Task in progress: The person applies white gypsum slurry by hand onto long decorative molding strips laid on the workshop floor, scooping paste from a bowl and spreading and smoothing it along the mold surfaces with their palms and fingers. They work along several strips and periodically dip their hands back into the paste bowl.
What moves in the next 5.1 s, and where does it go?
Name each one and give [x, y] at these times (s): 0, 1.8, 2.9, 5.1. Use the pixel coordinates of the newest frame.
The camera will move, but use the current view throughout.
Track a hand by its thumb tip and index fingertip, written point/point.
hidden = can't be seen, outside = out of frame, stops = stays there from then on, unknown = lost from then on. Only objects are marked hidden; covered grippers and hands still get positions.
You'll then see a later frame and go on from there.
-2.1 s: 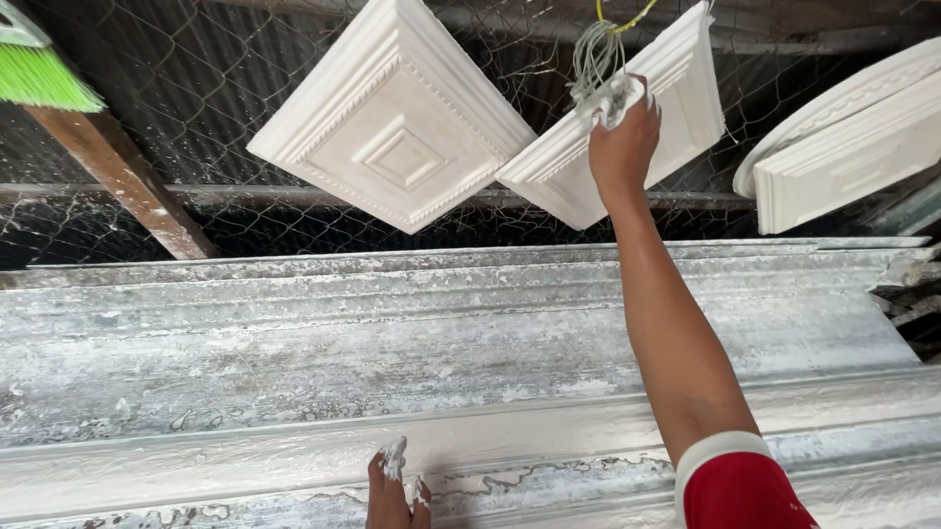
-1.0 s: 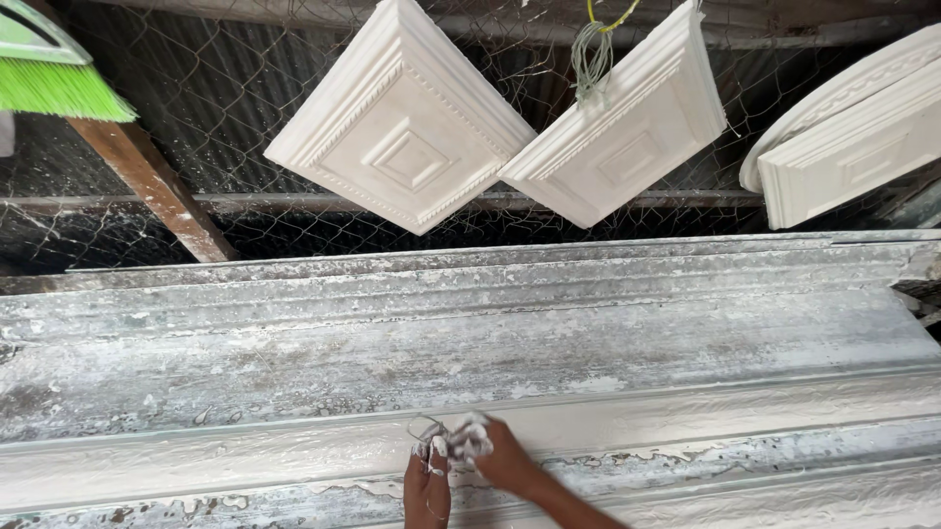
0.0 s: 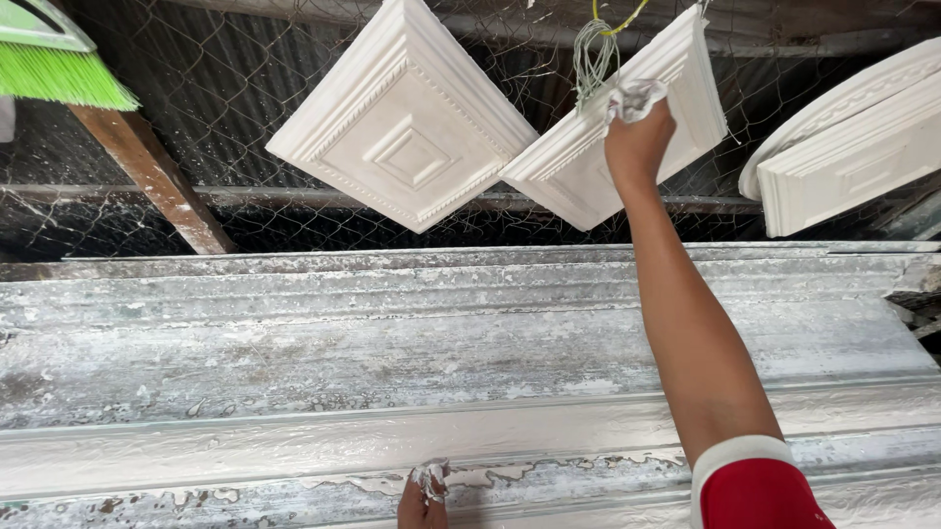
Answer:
small gray wire loop: [432, 476] [439, 494] [428, 500] [441, 495]
left hand: [434, 472]/[438, 460] [436, 500]/[441, 475] [427, 508]/[434, 484] [440, 500]/[447, 479]
right hand: [619, 105]/[626, 90] [675, 57]/[685, 36] [625, 132]/[625, 110] unknown

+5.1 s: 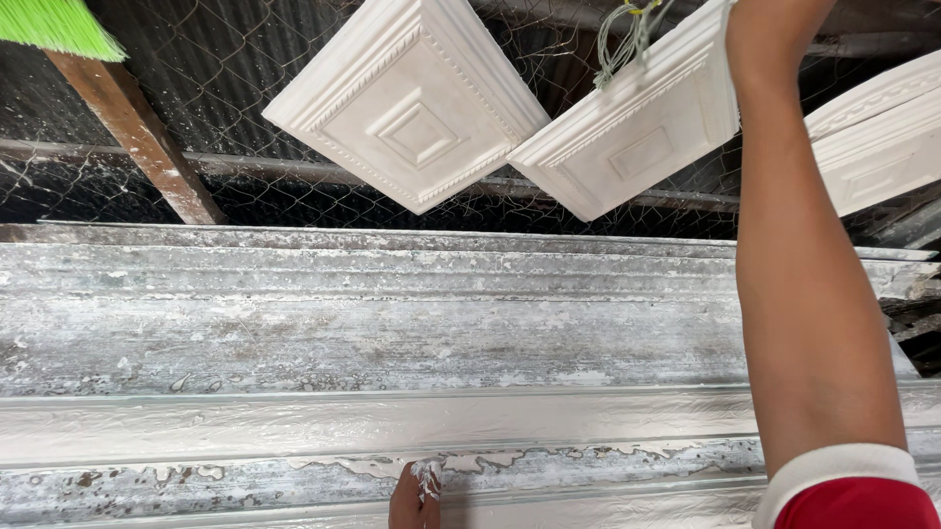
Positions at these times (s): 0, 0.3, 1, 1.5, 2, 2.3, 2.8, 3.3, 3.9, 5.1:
small gray wire loop: [428, 478] [427, 478] [424, 481] [427, 475] [432, 466] [434, 474] [371, 490] outside outside outside
left hand: [427, 483]/[435, 462] [426, 486]/[434, 466] [423, 487]/[428, 463] [424, 476]/[428, 453] [429, 461]/[435, 444] [431, 476]/[439, 461] [366, 512]/[369, 508] outside outside outside

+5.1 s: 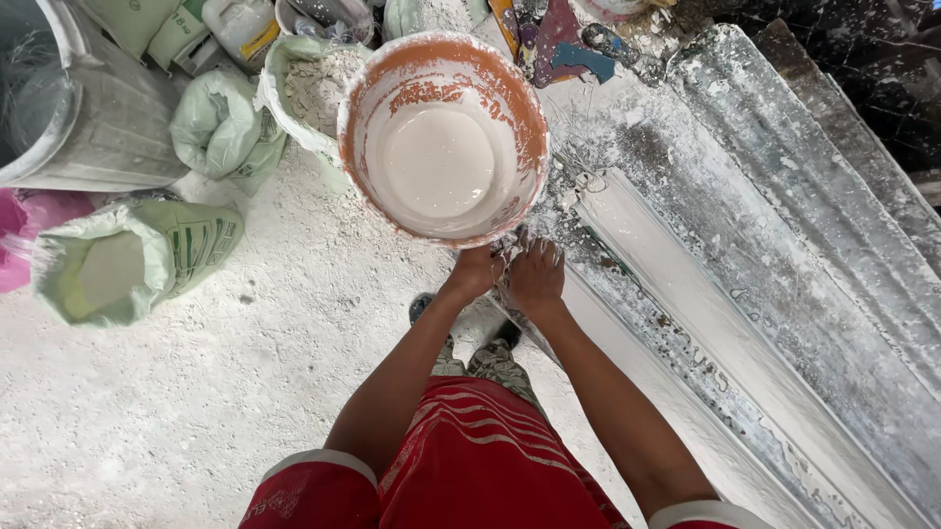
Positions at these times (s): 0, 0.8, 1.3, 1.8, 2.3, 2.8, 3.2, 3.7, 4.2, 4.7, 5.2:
left hand: [508, 256]/[503, 229] [497, 244]/[498, 237] [495, 249]/[497, 244] [501, 295]/[503, 291] [518, 307]/[517, 291] [511, 307]/[507, 298] [534, 341]/[528, 332] [512, 313]/[512, 297] [503, 308]/[502, 297] [518, 324]/[518, 314] [499, 303]/[496, 291]
right hand: [509, 271]/[525, 244] [536, 258]/[534, 247] [551, 278]/[552, 272] [542, 277]/[546, 263] [552, 285]/[556, 276] [633, 374]/[629, 364] [584, 311]/[589, 292] [588, 253]/[584, 246] [682, 264]/[688, 258] [543, 316]/[554, 283] [575, 355]/[596, 341]

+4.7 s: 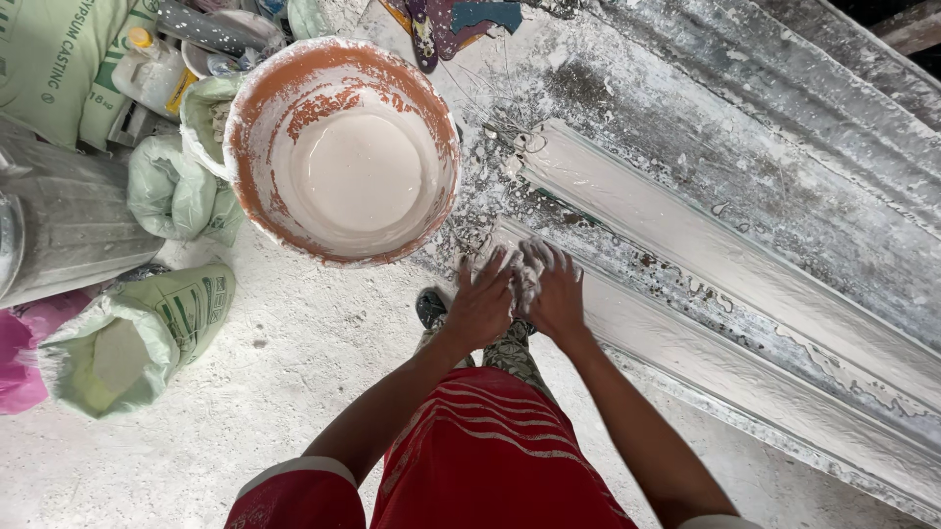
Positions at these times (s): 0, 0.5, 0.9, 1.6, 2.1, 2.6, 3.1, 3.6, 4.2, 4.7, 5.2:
left hand: [504, 300]/[502, 290] [480, 285]/[474, 274] [473, 287]/[467, 273] [506, 286]/[496, 283] [468, 281]/[467, 269] [521, 301]/[511, 289] [532, 300]/[517, 291] [512, 170]/[499, 159] [518, 134]/[511, 129] [511, 151]/[506, 135] [497, 152]/[490, 153]
right hand: [528, 285]/[530, 249] [574, 312]/[591, 292] [502, 275]/[515, 249] [586, 307]/[595, 273] [510, 293]/[515, 268] [546, 285]/[549, 254] [601, 273]/[596, 253] [602, 203]/[604, 200] [546, 155]/[540, 135] [514, 173]/[529, 157] [498, 164]/[519, 156]

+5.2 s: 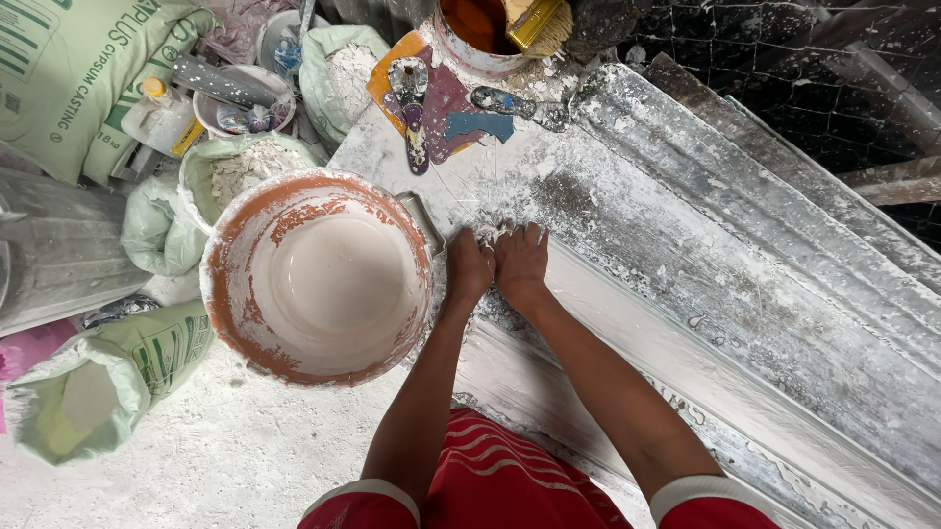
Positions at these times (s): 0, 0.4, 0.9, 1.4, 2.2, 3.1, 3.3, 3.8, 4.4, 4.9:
small gray wire loop: [504, 238] [501, 237] [516, 252] [517, 255] hidden hidden hidden hidden hidden hidden
left hand: [486, 245]/[479, 244] [485, 238]/[481, 232] [490, 252]/[485, 246] [485, 247]/[481, 236] [514, 291]/[510, 280] [526, 292]/[517, 276] [508, 300]/[507, 278] [497, 297]/[500, 281] [553, 319]/[545, 318] [528, 295]/[514, 291]
right hand: [486, 252]/[508, 244] [526, 242]/[520, 236] [547, 252]/[555, 243] [540, 264]/[551, 262] [574, 298]/[579, 281] [608, 332]/[619, 305] [535, 280]/[543, 249] [516, 283]/[534, 252] [625, 308]/[645, 284] [600, 252]/[597, 232]

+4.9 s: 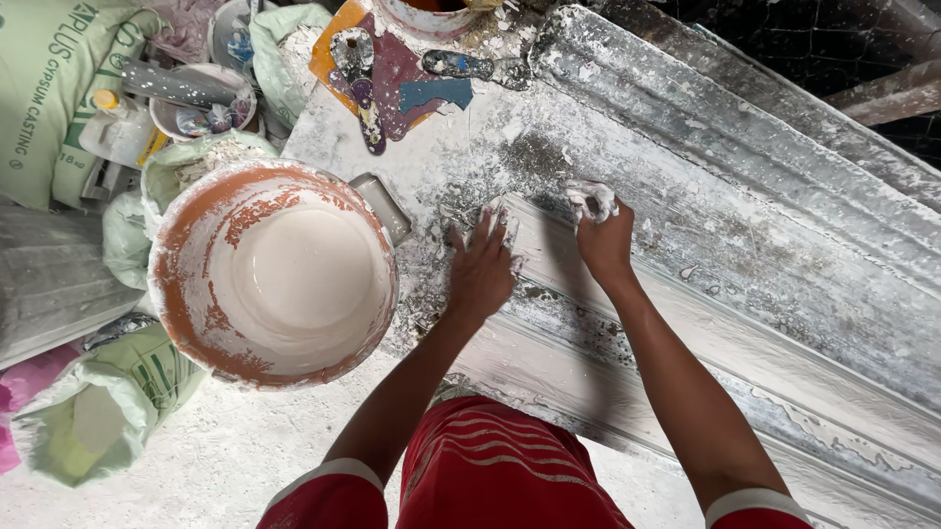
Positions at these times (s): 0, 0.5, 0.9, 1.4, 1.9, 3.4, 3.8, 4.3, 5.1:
left hand: [514, 265]/[500, 262] [524, 287]/[520, 282] [502, 303]/[494, 297] [485, 324]/[473, 317] [504, 349]/[495, 340] [467, 412]/[445, 402] [332, 388]/[289, 382] [237, 276]/[201, 270] [276, 265]/[258, 266]
right hand: [583, 211]/[577, 190] [583, 196]/[589, 183] [570, 205]/[570, 203] [496, 243]/[520, 225] [641, 319]/[660, 276] [492, 202]/[495, 165] [435, 225]/[415, 179] [311, 265]/[301, 211] [396, 275]/[396, 269]

